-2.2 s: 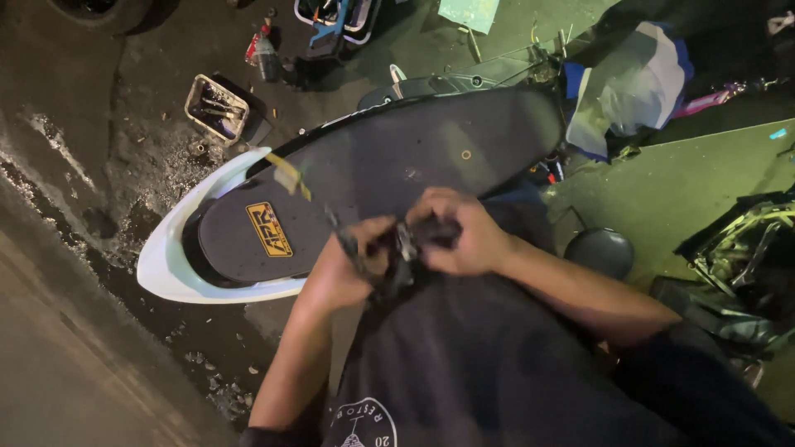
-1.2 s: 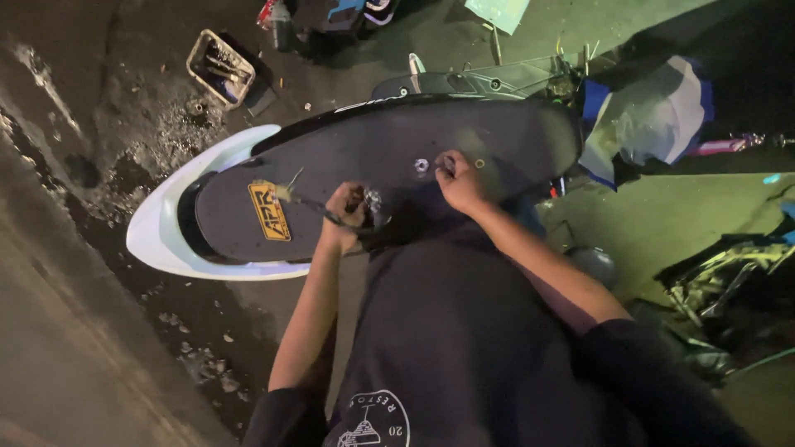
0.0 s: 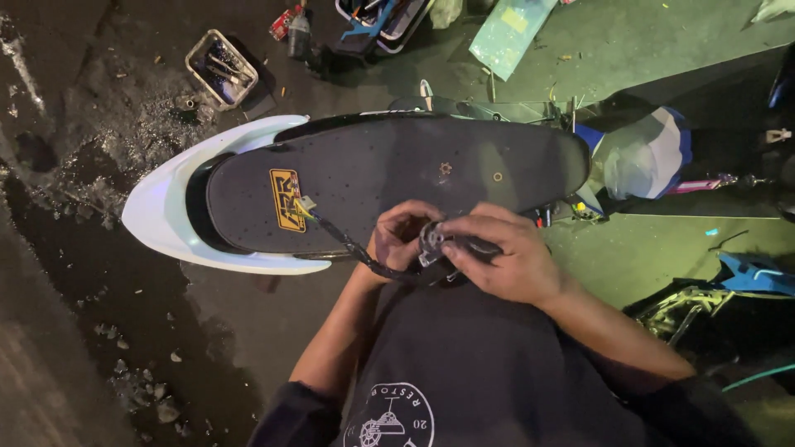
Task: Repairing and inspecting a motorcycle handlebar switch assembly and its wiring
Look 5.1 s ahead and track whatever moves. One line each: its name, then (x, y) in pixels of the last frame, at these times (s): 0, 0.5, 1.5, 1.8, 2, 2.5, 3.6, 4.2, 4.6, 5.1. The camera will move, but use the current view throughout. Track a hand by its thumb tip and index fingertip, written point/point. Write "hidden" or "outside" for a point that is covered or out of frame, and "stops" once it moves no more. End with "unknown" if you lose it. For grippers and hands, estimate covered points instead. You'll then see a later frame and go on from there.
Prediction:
handlebar switch housing with wire harness: (434, 257) (439, 282) (447, 368) (450, 371) (438, 358) (412, 297) (437, 277) (454, 304) (481, 306) (490, 306)
round gray switch cap: (434, 236) (500, 236) (476, 295) (476, 300) (457, 283) (409, 237) (442, 221) (475, 245) (491, 246) (491, 244)
star-shaped copper contact plate: (445, 168) (445, 168) (445, 168) (445, 168) (445, 168) (451, 178) (444, 265) (510, 286) (498, 303) (499, 298)
left hand: (433, 243)/(435, 216) (426, 276)/(444, 244) (447, 344)/(474, 339) (451, 351)/(476, 342) (436, 340)/(462, 325) (401, 298)/(425, 265) (438, 274)/(452, 245) (444, 302)/(480, 271) (481, 290)/(497, 265) (488, 287)/(503, 258)
right hand: (449, 248)/(440, 231) (513, 263)/(489, 230) (502, 322)/(492, 330) (501, 323)/(485, 327) (520, 271)/(492, 277) (450, 183)/(455, 166) (452, 279)/(447, 275) (524, 278)/(523, 264) (521, 313)/(528, 291) (513, 312)/(517, 290)

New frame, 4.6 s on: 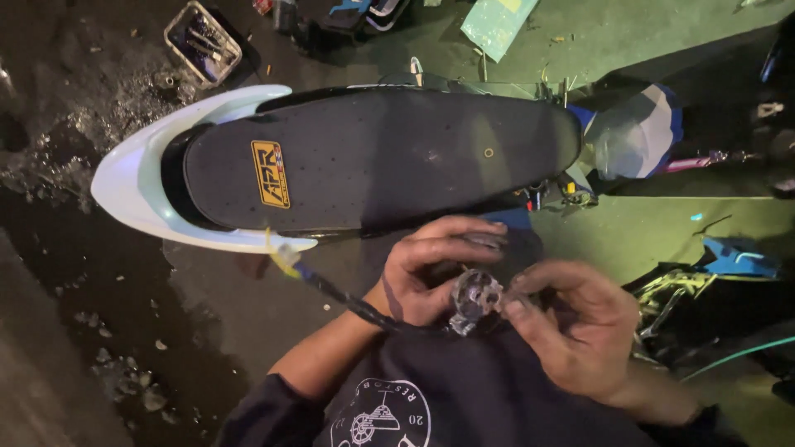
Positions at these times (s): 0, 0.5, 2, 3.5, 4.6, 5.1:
handlebar switch housing with wire harness: (475, 302) (484, 301) (473, 312) (422, 276) (487, 278) (505, 288)
round gray switch cap: (484, 240) (484, 237) (490, 252) (436, 213) (507, 223) (527, 232)
star-shaped copper contact plate: (492, 298) (505, 292) (498, 304) (417, 258) (490, 258) (503, 271)
left hand: (475, 285)/(491, 259) (482, 281)/(497, 252) (474, 297)/(494, 273) (401, 277)/(449, 216) (475, 268)/(475, 230) (502, 262)/(502, 235)
right hand: (516, 307)/(524, 285) (508, 307)/(512, 285) (496, 327)/(486, 284) (509, 190)/(507, 195) (537, 237)/(516, 211) (574, 235)/(543, 214)

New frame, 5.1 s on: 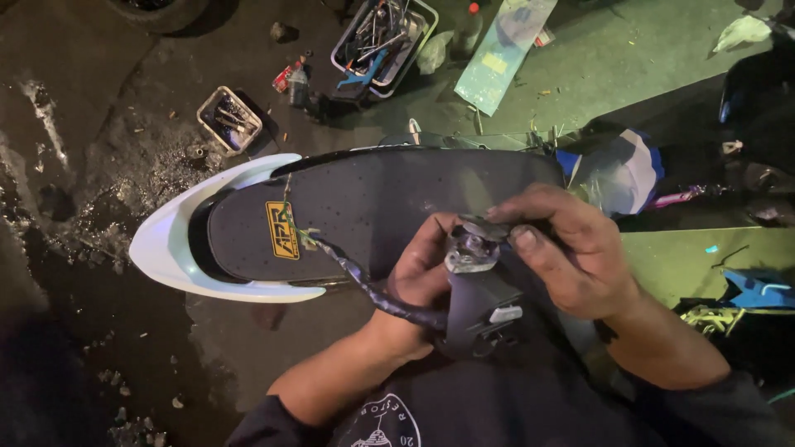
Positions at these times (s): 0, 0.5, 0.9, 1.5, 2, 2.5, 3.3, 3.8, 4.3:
handlebar switch housing with wire harness: (478, 286) (475, 303) (479, 304) (477, 326) (470, 329) (469, 338) (471, 328) (474, 320) (503, 329)
round gray switch cap: (484, 228) (501, 235) (498, 229) (480, 245) (466, 271) (464, 279) (470, 270) (478, 265) (516, 276)
star-shaped copper contact plate: (467, 263) (473, 271) (476, 276) (477, 304) (469, 309) (468, 319) (475, 310) hidden hidden
left hand: (471, 261)/(472, 239) (465, 294)/(472, 253) (466, 298)/(476, 253) (456, 316)/(464, 208) (452, 328)/(461, 245) (458, 327)/(472, 254) (468, 316)/(477, 246) (474, 308)/(485, 240) (500, 315)/(527, 253)
right hand: (523, 226)/(498, 212) (540, 228)/(508, 214) (540, 217)/(506, 215) (518, 229)/(497, 232) (509, 258)/(496, 248) (572, 291)/(587, 275) (499, 329)/(495, 306) (502, 323)/(494, 295) (529, 339)/(514, 312)

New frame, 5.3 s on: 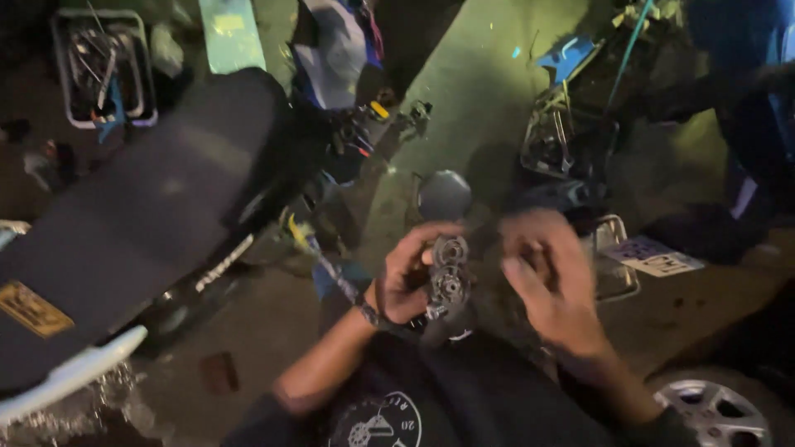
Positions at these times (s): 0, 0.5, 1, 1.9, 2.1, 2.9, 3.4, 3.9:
handlebar switch housing with wire harness: (447, 302) (415, 279) (360, 270) (390, 238) (424, 237) (558, 235) (546, 273) (336, 291)
round gray switch cap: (450, 251) (463, 211) (353, 197) (394, 225) (424, 224) (565, 233) (453, 257) (336, 281)
left hand: (444, 296)/(451, 229) (393, 282)/(410, 214) (356, 270)/(325, 250) (382, 237)/(382, 201) (414, 230)/(423, 203) (539, 240)/(548, 207) (559, 258)/(552, 240) (339, 293)/(327, 269)
right hand: (502, 263)/(503, 231) (463, 204)/(457, 202) (356, 203)/(360, 193) (401, 251)/(391, 217) (422, 264)/(427, 212) (564, 259)/(576, 223) (541, 280)/(542, 247) (366, 304)/(342, 252)

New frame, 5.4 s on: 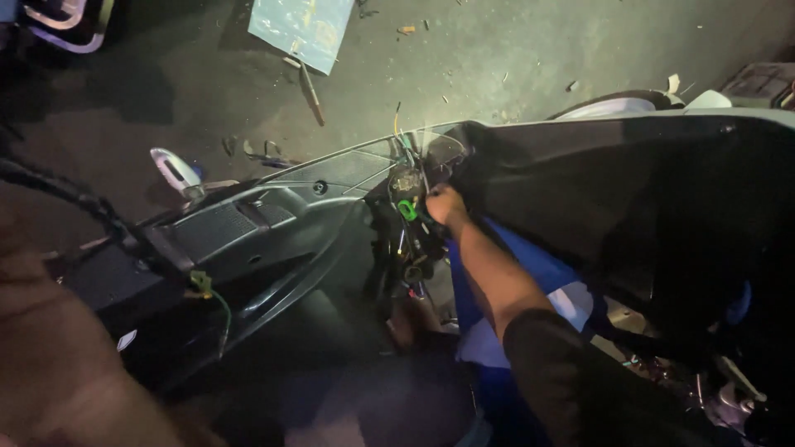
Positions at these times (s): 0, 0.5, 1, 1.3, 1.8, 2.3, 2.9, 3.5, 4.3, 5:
handlebar switch housing with wire harness: hidden hidden hidden hidden (300, 309) (278, 394) outside outside outside outside
round gray switch cap: hidden hidden hidden hidden (331, 352) (358, 424) outside outside outside outside
switch part with green connector: (406, 190) (414, 201) (428, 226) (428, 226) hidden hidden hidden hidden hidden hidden
right hand: (428, 193)/(430, 193) (423, 204)/(430, 198) (450, 204)/(453, 193) (455, 193)/(459, 187) (535, 204)/(543, 188) outside unknown

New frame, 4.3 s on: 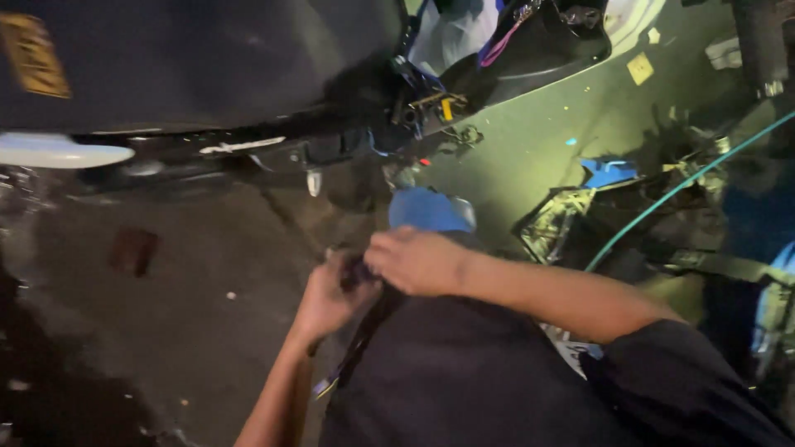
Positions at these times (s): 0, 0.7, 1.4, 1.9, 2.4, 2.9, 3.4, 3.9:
handlebar switch housing with wire harness: (355, 272) (407, 270) (411, 244) (411, 229) (423, 225) (424, 225) stops
round gray switch cap: (393, 232) (406, 267) (410, 240) (418, 231) (425, 221) (425, 221) stops
black and orange screwdriver: hidden hidden (438, 118) (458, 139) (458, 179) stops
left hand: (372, 288)/(364, 258) (414, 274)/(396, 260) (417, 240)/(403, 235) (422, 230)/(409, 219) (432, 226)/(422, 214) stops
right hand: (379, 271)/(373, 259) (396, 185)/(395, 179) (435, 118)/(437, 104) (487, 125)/(476, 117) (479, 158)/(471, 150) (487, 159)/(479, 153) (490, 177)/(474, 157) (473, 172)/(465, 157)

